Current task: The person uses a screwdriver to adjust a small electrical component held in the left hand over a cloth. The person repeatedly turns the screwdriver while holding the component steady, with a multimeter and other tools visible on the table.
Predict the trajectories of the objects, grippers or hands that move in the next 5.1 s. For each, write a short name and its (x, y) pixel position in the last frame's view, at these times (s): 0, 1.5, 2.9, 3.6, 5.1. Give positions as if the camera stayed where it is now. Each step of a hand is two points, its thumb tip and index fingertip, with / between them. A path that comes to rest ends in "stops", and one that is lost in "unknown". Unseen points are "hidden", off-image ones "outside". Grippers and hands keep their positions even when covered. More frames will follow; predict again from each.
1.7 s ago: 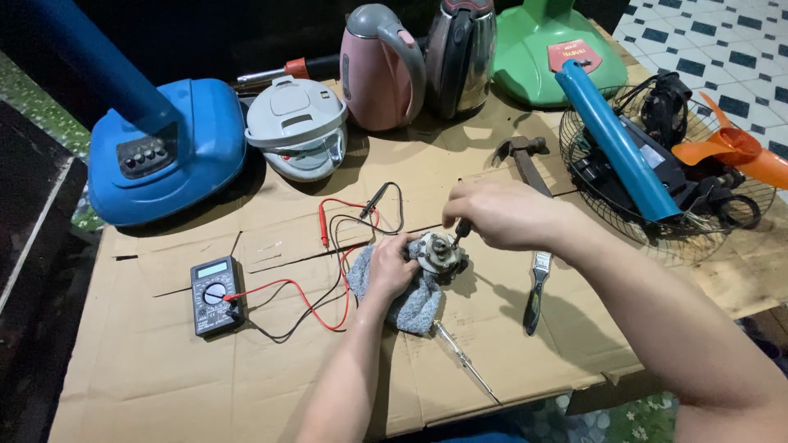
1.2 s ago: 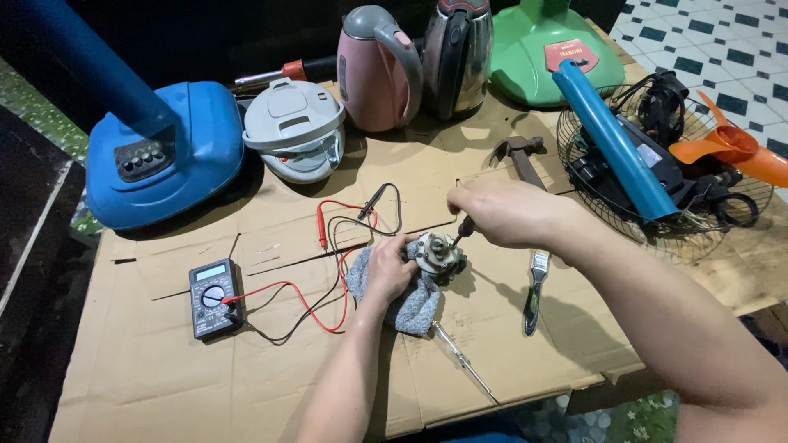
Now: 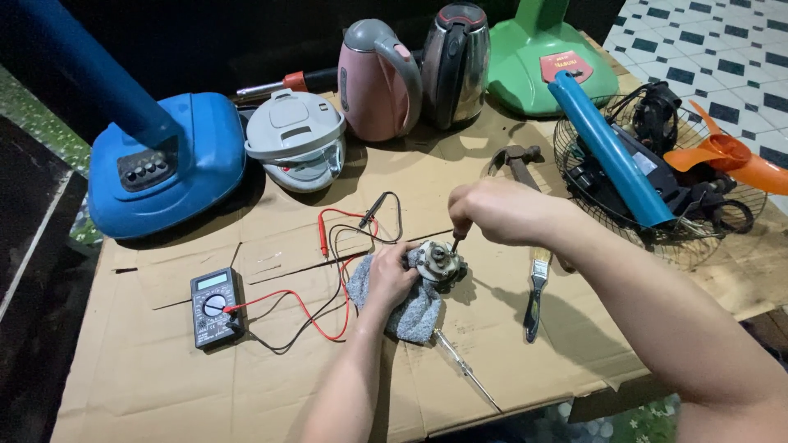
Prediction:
right hand: (481, 212)/(464, 235) (476, 228)/(466, 231) (469, 216)/(479, 217) (486, 224)/(481, 219) (475, 224)/(474, 209)

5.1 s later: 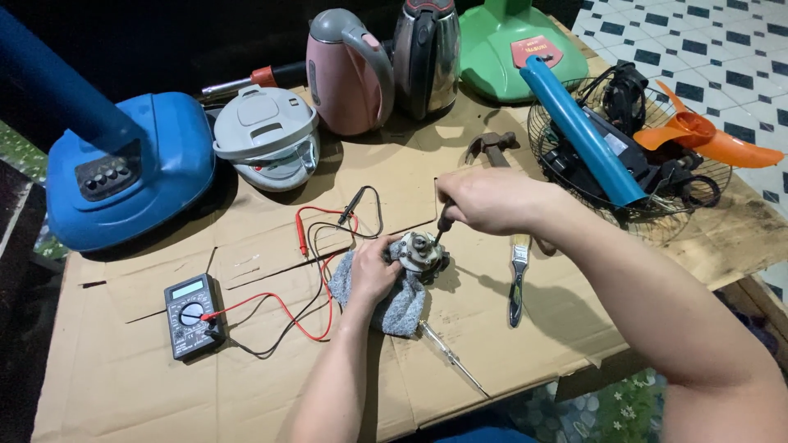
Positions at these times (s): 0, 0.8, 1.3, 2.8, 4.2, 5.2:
right hand: (449, 212)/(448, 196) (432, 193)/(468, 191) (456, 199)/(440, 196) (430, 207)/(432, 202) (465, 207)/(456, 205) (450, 218)/(449, 214)

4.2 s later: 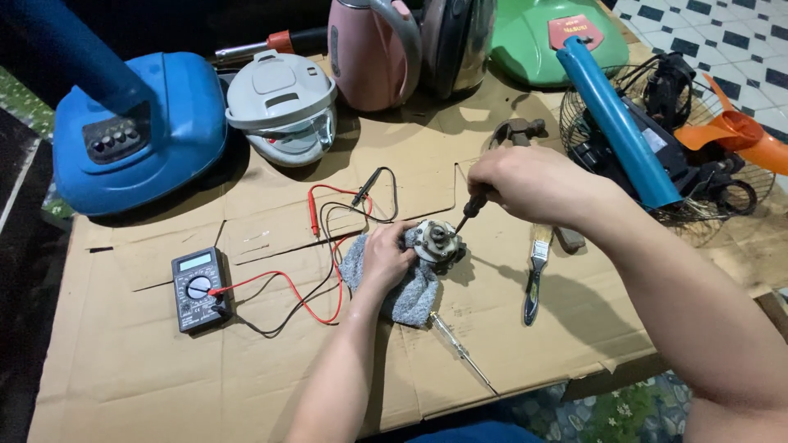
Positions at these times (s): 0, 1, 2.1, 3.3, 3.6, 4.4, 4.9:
black-handled screwdriver: (474, 204) (470, 213) (468, 220) (467, 215) (468, 219) (466, 220) (463, 213)
right hand: (490, 196)/(481, 193) (474, 207)/(474, 202) (474, 210)/(468, 204) (484, 213)/(473, 211) (482, 214)/(473, 213) (479, 212)/(472, 214) (479, 228)/(482, 241)

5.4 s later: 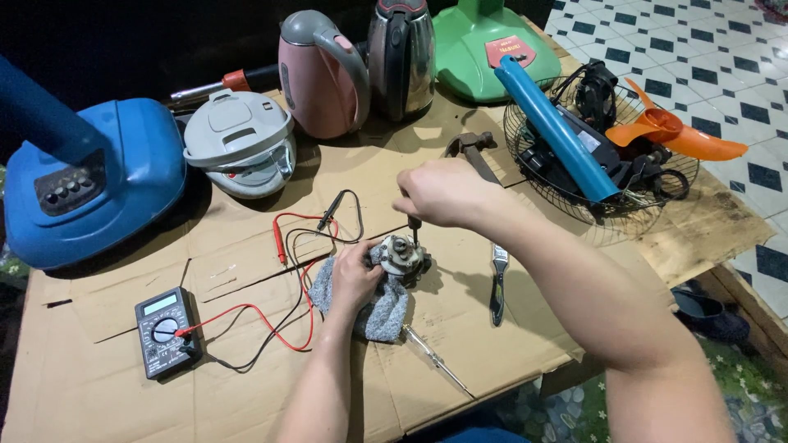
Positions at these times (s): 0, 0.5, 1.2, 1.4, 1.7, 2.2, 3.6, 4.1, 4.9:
black-handled screwdriver: (415, 219) (423, 221) (422, 239) (416, 242) (412, 248) (409, 247) (414, 242) (414, 236) (426, 238)
right hand: (394, 200)/(416, 197) (426, 214)/(426, 200) (417, 242)/(424, 222) (414, 248)/(422, 227) (414, 249)/(418, 238) (403, 256)/(421, 242) (392, 226)/(403, 231) (386, 232)/(385, 229) (421, 205)/(426, 203)

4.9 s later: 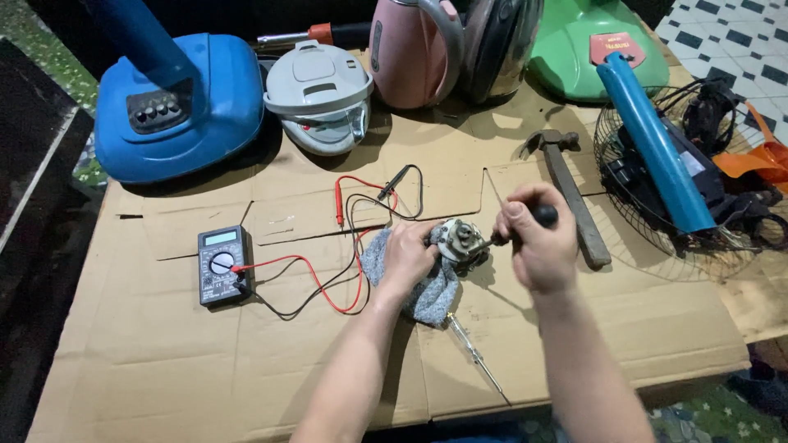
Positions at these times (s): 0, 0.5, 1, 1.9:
black-handled screwdriver: (507, 234) (526, 258) (519, 240) (511, 228)
right hand: (510, 198)/(515, 197) (532, 251)/(530, 248) (554, 221)/(542, 237) (493, 216)/(505, 238)

